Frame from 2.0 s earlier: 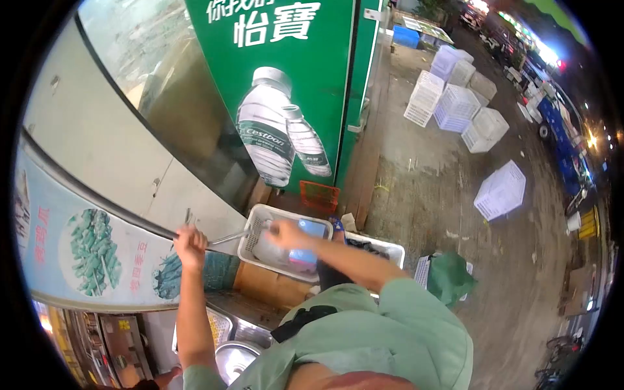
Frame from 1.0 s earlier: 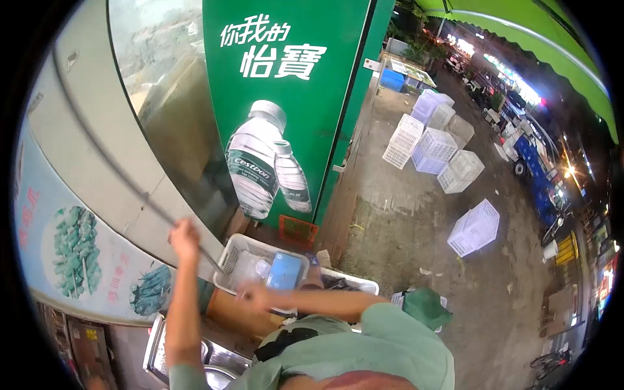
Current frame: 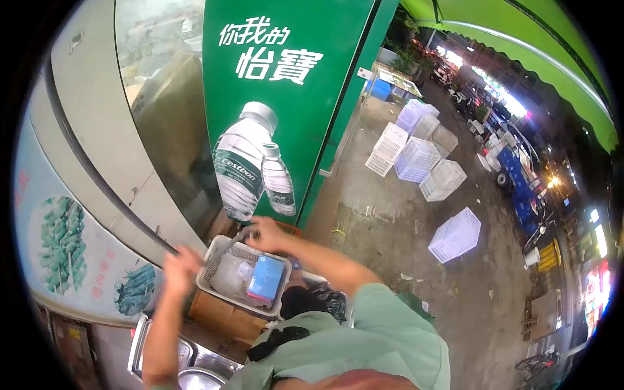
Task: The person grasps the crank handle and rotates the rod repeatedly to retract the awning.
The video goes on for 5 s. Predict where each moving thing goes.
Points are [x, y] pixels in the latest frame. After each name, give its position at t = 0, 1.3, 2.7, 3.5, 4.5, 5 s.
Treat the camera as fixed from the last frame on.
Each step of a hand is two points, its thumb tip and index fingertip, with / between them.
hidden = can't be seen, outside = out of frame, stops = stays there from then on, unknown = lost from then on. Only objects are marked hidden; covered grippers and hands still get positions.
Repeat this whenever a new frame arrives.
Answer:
long metal crank rod: [101, 185] [124, 149] [106, 237] [114, 191] [101, 159] [88, 159]
green retractable awning: [536, 51] [532, 41] [512, 35] [522, 25] [513, 29] [521, 31]
left hand: [196, 253]/[194, 261] [188, 235]/[187, 247] [225, 289]/[220, 297] [225, 272]/[221, 280] [197, 242]/[194, 256] [179, 233]/[177, 247]
right hand: [233, 271]/[229, 263] [221, 318]/[217, 316] [228, 295]/[221, 290] [222, 262]/[225, 264] [244, 244]/[246, 241] [237, 265]/[237, 261]

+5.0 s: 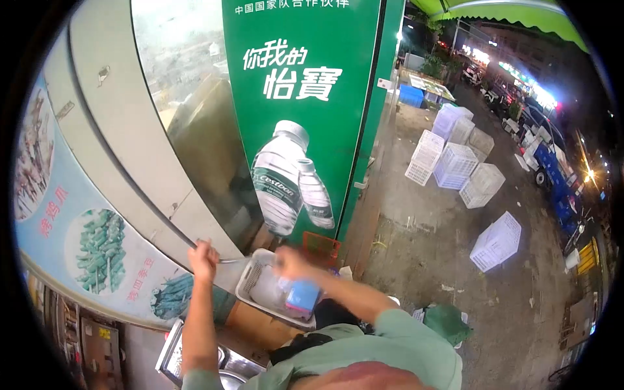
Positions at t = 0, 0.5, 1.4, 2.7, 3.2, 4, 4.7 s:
long metal crank rod: [128, 177] [151, 185] [131, 166] [125, 196] [149, 181] [129, 194] [144, 218]
green retractable awning: [522, 12] outside outside outside [498, 2] outside outside
left hand: [215, 244]/[213, 256] [213, 242]/[214, 250] [215, 245]/[213, 256] [201, 248]/[199, 258] [225, 252]/[232, 257] [210, 250]/[208, 263] [235, 278]/[230, 284]
right hand: [272, 275]/[272, 271] [260, 304]/[255, 298] [258, 326]/[249, 321] [258, 299]/[256, 293] [246, 332]/[239, 328] [255, 307]/[252, 305] [260, 269]/[266, 264]

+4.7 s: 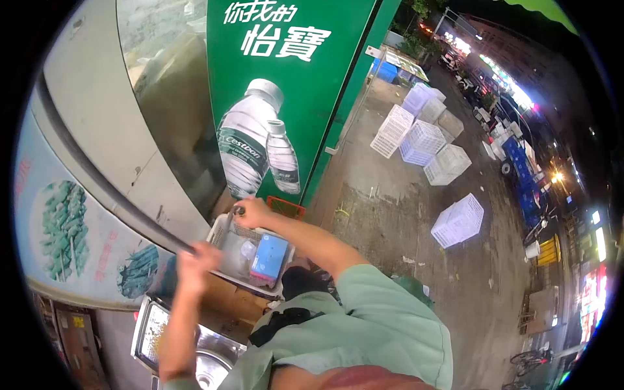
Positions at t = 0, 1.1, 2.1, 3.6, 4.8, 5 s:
long metal crank rod: [105, 186] [135, 135] [79, 147] [69, 169] [85, 133] [108, 102]
green retractable awning: [546, 10] outside outside hidden outside outside
left hand: [205, 248]/[201, 256] [222, 209]/[223, 220] [170, 220]/[170, 238] [164, 229]/[166, 247] [171, 207]/[166, 227] [197, 184]/[196, 203]
right hand: [229, 237]/[234, 231] [223, 265]/[225, 261] [230, 316]/[236, 314] [240, 286]/[245, 287] [245, 221]/[254, 219] [235, 301]/[237, 299]

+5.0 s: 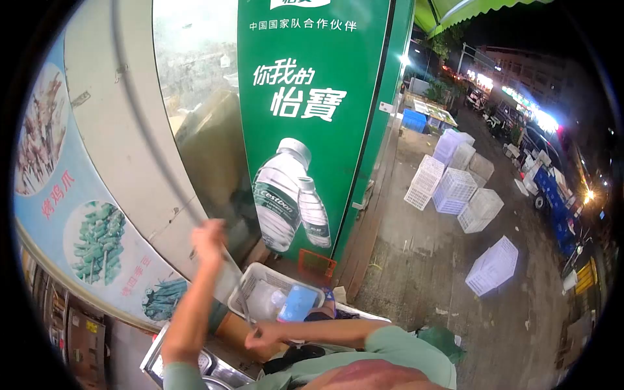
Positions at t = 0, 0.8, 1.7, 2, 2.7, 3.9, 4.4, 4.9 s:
long metal crank rod: [153, 148] [144, 167] [177, 166] [173, 137] [170, 175] [146, 162] [154, 167] [168, 168]
green retractable awning: [449, 12] [444, 14] [448, 15] [454, 12] [439, 23] [427, 7] outside [425, 4]
left hand: [226, 228]/[224, 244] [215, 245]/[210, 260] [270, 266]/[260, 279] [244, 228]/[242, 243] [266, 278]/[254, 289] [217, 241]/[214, 254] [219, 242]/[215, 253] [239, 243]/[234, 255]
right hand: [252, 336]/[255, 335] [274, 268]/[283, 271] [273, 268]/[278, 264] [251, 326]/[254, 323] [270, 276]/[278, 276] [260, 320]/[264, 319] [255, 324]/[258, 324] [263, 325]/[262, 320]

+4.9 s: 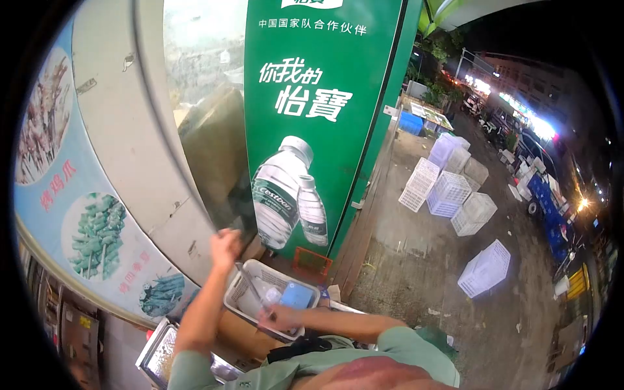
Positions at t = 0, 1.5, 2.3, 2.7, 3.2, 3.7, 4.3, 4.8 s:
long metal crank rod: [174, 161] [200, 150] [161, 157] [176, 179] [178, 173] [182, 136] [150, 82] [158, 86]
green retractable awning: [436, 15] [435, 18] [431, 26] [427, 21] [426, 17] outside hidden hidden
left hand: [245, 238]/[239, 250] [265, 234]/[261, 244] [237, 245]/[228, 257] [259, 270]/[259, 275] [245, 260]/[235, 271] [237, 243]/[232, 258] [210, 258]/[211, 267] [233, 247]/[232, 262]
right hand: [265, 321]/[263, 316] [257, 326]/[258, 323] [285, 273]/[290, 274] [278, 267]/[284, 267] [289, 271]/[294, 270] [286, 299]/[288, 304] [285, 298]/[286, 300] [278, 299]/[280, 300]

